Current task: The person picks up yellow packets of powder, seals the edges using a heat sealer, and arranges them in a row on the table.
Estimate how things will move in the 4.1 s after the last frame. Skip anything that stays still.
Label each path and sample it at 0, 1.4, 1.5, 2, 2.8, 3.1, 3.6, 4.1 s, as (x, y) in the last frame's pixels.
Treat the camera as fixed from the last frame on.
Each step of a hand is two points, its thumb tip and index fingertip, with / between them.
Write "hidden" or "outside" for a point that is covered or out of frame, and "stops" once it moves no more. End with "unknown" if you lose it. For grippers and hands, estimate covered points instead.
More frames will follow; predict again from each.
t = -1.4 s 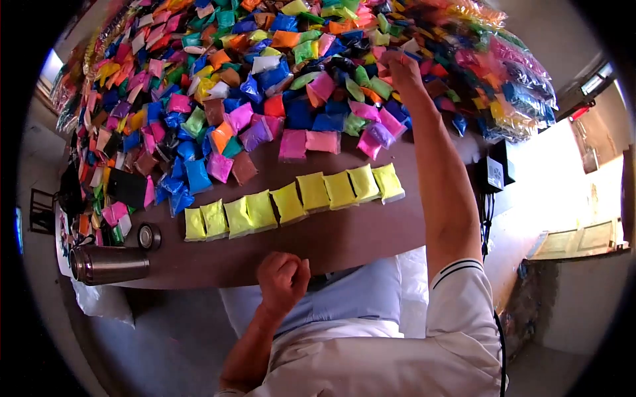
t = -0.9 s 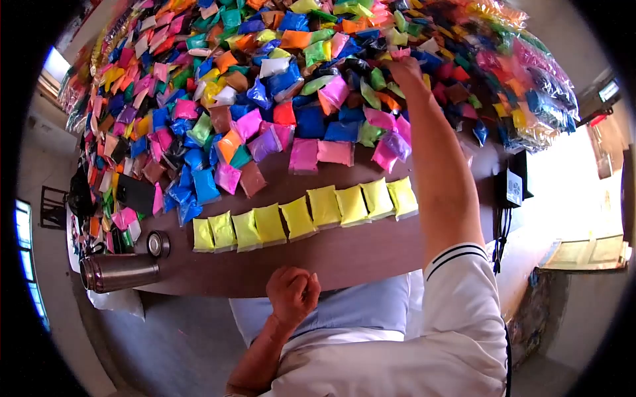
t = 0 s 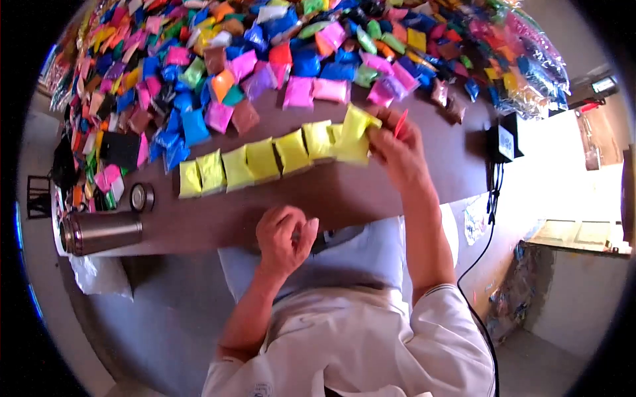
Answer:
yellow powder packet: (356, 132) (305, 204) (305, 203) (310, 199) (304, 205) (309, 208) (305, 206) (304, 206)
small red plastic tool: (400, 123) (339, 195) (339, 194) (337, 191) (335, 197) (338, 191) (328, 197) (324, 192)
right hand: (373, 128)/(366, 113) (307, 209)/(308, 205) (310, 202)/(315, 199) (313, 197)/(320, 198) (308, 203)/(304, 202) (311, 199)/(307, 202) (305, 210)/(298, 202) (302, 203)/(296, 199)

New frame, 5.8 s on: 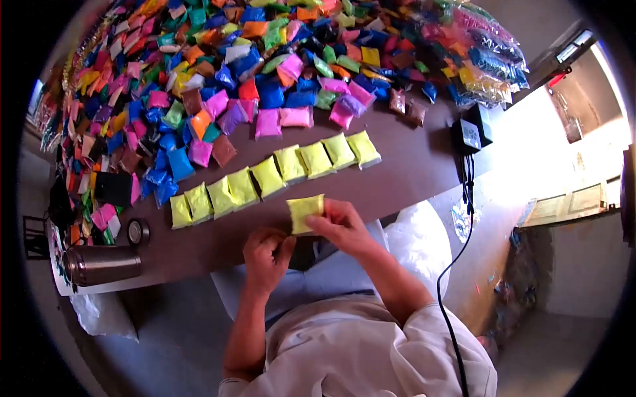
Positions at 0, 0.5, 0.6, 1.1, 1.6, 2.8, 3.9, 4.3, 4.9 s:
yellow powder packet: (305, 213) (411, 140) (403, 139) (385, 143) stops
yellow powder packet: (230, 29) (230, 29) (230, 29) (230, 29) (230, 29) (230, 29) (225, 32) (227, 33) (300, 192)
yellow powder packet: hidden hidden hidden hidden hidden hidden hidden (228, 45) (265, 100)
small red plastic tool: (376, 168) (426, 135) (419, 135) (404, 133) (421, 129) hidden hidden hidden (328, 174)
right hand: (310, 217)/(307, 215) (411, 135)/(411, 137) (402, 135)/(404, 135) (385, 141)/(396, 134) (398, 124)/(402, 126) (262, 34)/(263, 41) (230, 44)/(233, 34) (233, 38)/(241, 42) (308, 181)/(303, 179)

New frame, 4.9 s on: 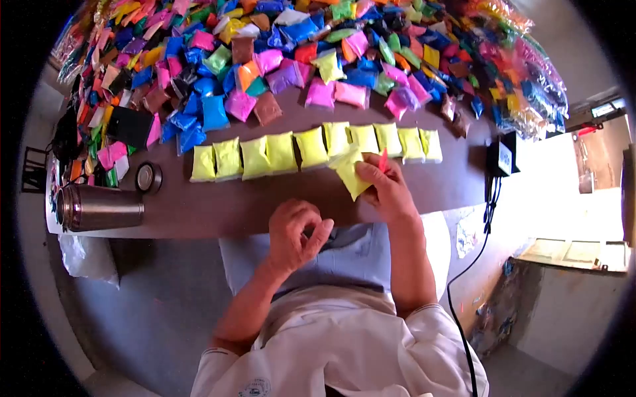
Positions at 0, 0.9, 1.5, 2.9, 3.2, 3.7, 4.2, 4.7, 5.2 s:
yellow powder packet: (351, 172) (328, 200) (324, 199) (330, 192) stops
small red plastic tool: (383, 161) (362, 188) (358, 188) (358, 187) (354, 187) (350, 178) (356, 190) (360, 185) (354, 183)
left hand: (331, 222)/(315, 228) (327, 216)/(319, 218) (319, 216)/(313, 215) (319, 211)/(311, 219) stops
right hand: (362, 163)/(354, 159) (331, 207)/(325, 197) (325, 206)/(320, 192) (327, 190)/(322, 192) (325, 189)/(320, 192) (334, 184)/(324, 192) (330, 200)/(324, 197) (336, 193)/(325, 196) (328, 192)/(321, 195)

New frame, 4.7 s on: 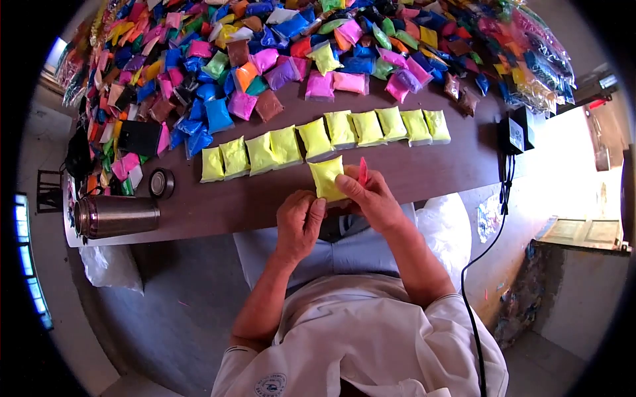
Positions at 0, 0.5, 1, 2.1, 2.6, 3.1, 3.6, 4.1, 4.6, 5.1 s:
yellow powder packet: (328, 179) (329, 180) (329, 180) (466, 126) (454, 123) stops
yellow powder packet: (324, 58) (324, 58) (324, 58) (324, 58) (324, 58) (324, 58) (320, 57) (343, 177) (326, 186) (322, 190)
small red plastic tool: (363, 171) (357, 169) (360, 166) hidden hidden hidden hidden (378, 160) (356, 176) (357, 180)
left hand: (324, 200)/(319, 212) (326, 202)/(319, 213) (322, 200)/(317, 215) (330, 201)/(324, 207) (332, 201)/(327, 207) (331, 200)/(325, 209) (330, 204)/(323, 213) (336, 210)/(324, 214) (325, 206)/(321, 211) (325, 208)/(324, 208)
right hand: (338, 180)/(329, 184) (331, 180)/(326, 184) (336, 176)/(329, 183) (471, 124)/(472, 121) (458, 119)/(462, 117) (421, 90)/(422, 88) (324, 64)/(340, 61) (351, 186)/(344, 167) (326, 191)/(322, 188) (328, 199)/(322, 190)

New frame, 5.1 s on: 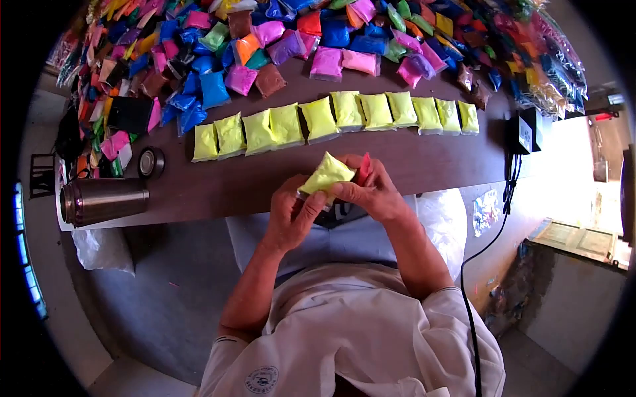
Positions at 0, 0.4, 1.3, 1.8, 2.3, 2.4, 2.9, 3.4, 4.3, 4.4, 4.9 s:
small red plastic tool: (365, 168) (373, 166) (360, 179) (363, 177) (363, 171) (365, 169) (373, 173) (370, 176) (372, 167) (378, 167) (371, 169)
right hand: (333, 187)/(326, 177) (340, 183)/(335, 176) (330, 189)/(325, 185) (333, 180)/(326, 179) (332, 175)/(333, 180) (331, 177)/(334, 183) (342, 170)/(338, 182) (337, 180)/(328, 181) (345, 178)/(341, 181) (349, 180)/(344, 183) (336, 182)/(332, 178)

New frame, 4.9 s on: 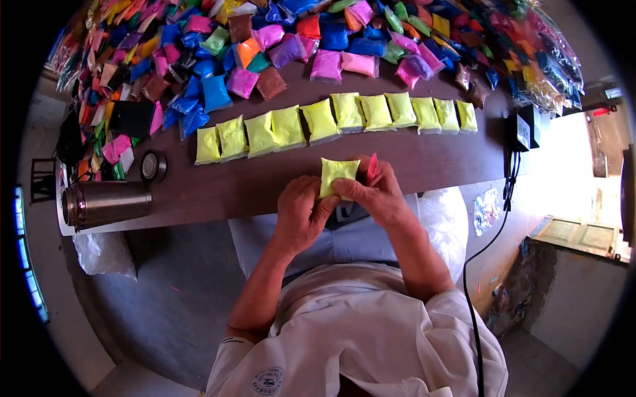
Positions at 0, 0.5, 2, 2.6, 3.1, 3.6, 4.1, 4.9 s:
small red plastic tool: (373, 168) (366, 167) (373, 176) (375, 166) (371, 171) (377, 173) (386, 168) (372, 177)
right hand: (339, 181)/(334, 178) (335, 183)/(333, 177) (342, 182)/(334, 178) (343, 172)/(341, 172) (340, 181)/(337, 181) (347, 183)/(344, 186) (357, 176)/(354, 188) (345, 187)/(340, 190)

